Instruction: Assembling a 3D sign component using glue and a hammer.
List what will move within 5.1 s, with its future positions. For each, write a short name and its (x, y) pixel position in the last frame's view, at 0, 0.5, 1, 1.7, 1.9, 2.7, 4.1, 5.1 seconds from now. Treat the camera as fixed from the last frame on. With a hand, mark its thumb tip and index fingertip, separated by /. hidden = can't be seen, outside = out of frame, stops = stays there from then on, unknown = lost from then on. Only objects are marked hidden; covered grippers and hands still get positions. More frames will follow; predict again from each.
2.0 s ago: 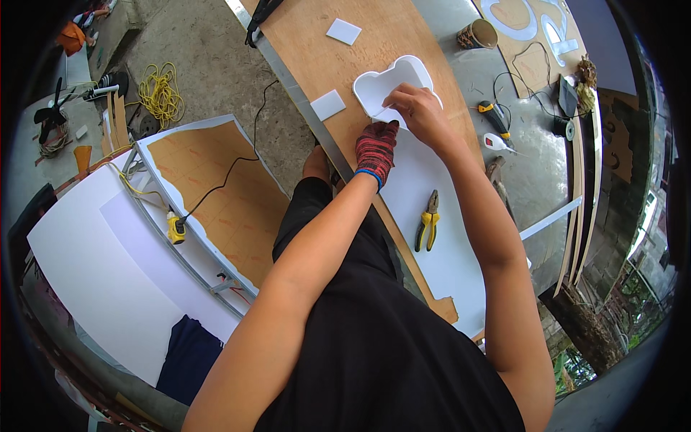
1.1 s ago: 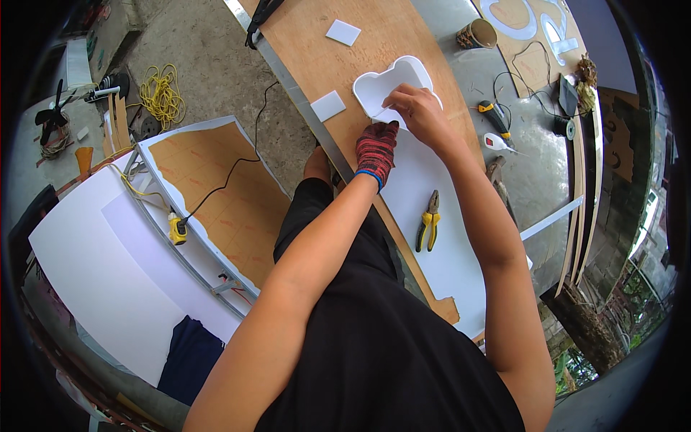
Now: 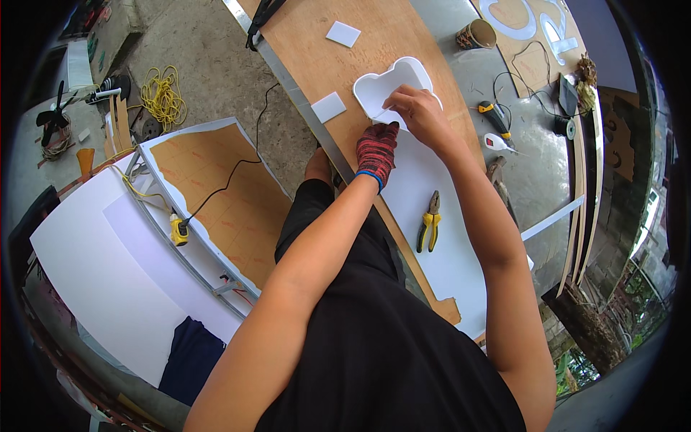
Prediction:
right hand: (393, 108)/(389, 107) (394, 108)/(388, 107) (392, 108)/(389, 107) (393, 110)/(389, 109) (396, 111)/(391, 109) (399, 118)/(393, 115) (399, 125)/(393, 119) (399, 126)/(392, 122)

